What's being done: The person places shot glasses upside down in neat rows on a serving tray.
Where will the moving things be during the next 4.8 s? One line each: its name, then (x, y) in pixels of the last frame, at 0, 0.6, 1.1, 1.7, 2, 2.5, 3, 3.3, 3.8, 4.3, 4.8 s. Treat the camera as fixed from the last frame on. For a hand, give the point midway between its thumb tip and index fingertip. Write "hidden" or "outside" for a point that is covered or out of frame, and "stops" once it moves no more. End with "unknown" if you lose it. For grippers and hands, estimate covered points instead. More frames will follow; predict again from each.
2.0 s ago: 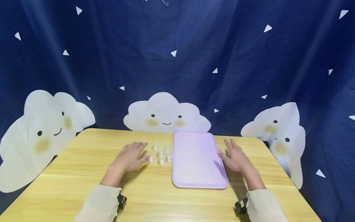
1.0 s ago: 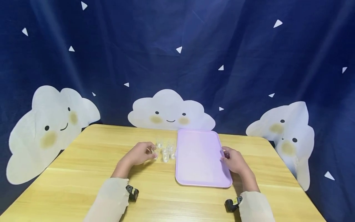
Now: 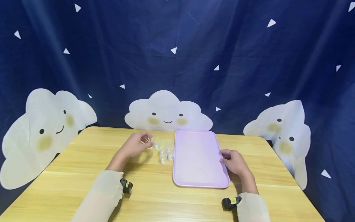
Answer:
clear shot glass: (150, 142) (160, 129) (177, 126) (193, 127) (198, 129) (201, 135) (198, 138) (200, 140) (203, 142) (206, 144) (206, 145)
left hand: (151, 141) (163, 131) (179, 127) (198, 128) (202, 129) (203, 136) (202, 139) (203, 141) (205, 143) stops

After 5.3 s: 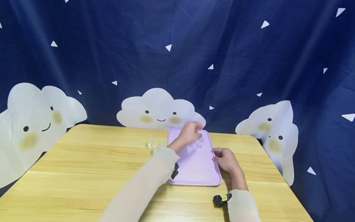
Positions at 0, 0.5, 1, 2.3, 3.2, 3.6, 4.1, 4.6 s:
left hand: (202, 131) (196, 129) (173, 126) (150, 130) (146, 136) (149, 139) (150, 141) (148, 143)

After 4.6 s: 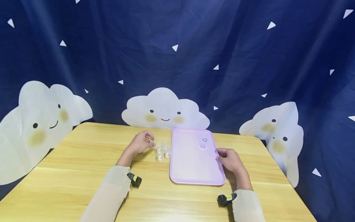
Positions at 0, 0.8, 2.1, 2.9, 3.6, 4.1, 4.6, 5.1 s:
clear shot glass: (152, 140) (151, 133) (174, 127) (183, 128) (189, 131) (191, 133) (194, 137) (194, 142)
left hand: (152, 142) (152, 131) (180, 128) (187, 130) (193, 132) (194, 136) (195, 138) (196, 141)

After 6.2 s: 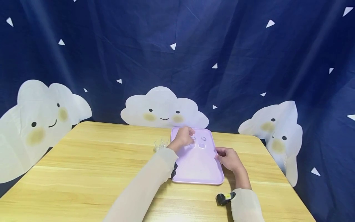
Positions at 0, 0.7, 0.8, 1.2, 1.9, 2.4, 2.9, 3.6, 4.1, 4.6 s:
left hand: (193, 139) (191, 129) (190, 129) (182, 128) (167, 140) (158, 148) (153, 155) (158, 159) (161, 161) (162, 161)

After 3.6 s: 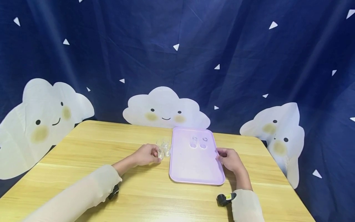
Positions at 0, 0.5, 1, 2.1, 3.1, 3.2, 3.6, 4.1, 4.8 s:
clear shot glass: (160, 154) (163, 155) (163, 154) (167, 137) (181, 126) (181, 126) (176, 127) (177, 128) (181, 133)
left hand: (159, 158) (162, 160) (163, 161) (171, 140) (178, 129) (178, 129) (178, 128) (179, 130) (182, 133)

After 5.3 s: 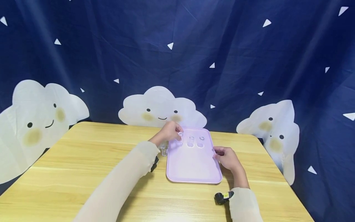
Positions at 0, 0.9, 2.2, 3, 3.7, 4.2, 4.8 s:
left hand: (181, 137) (180, 140) (164, 129) (154, 138) (153, 145) (154, 148) (156, 150)

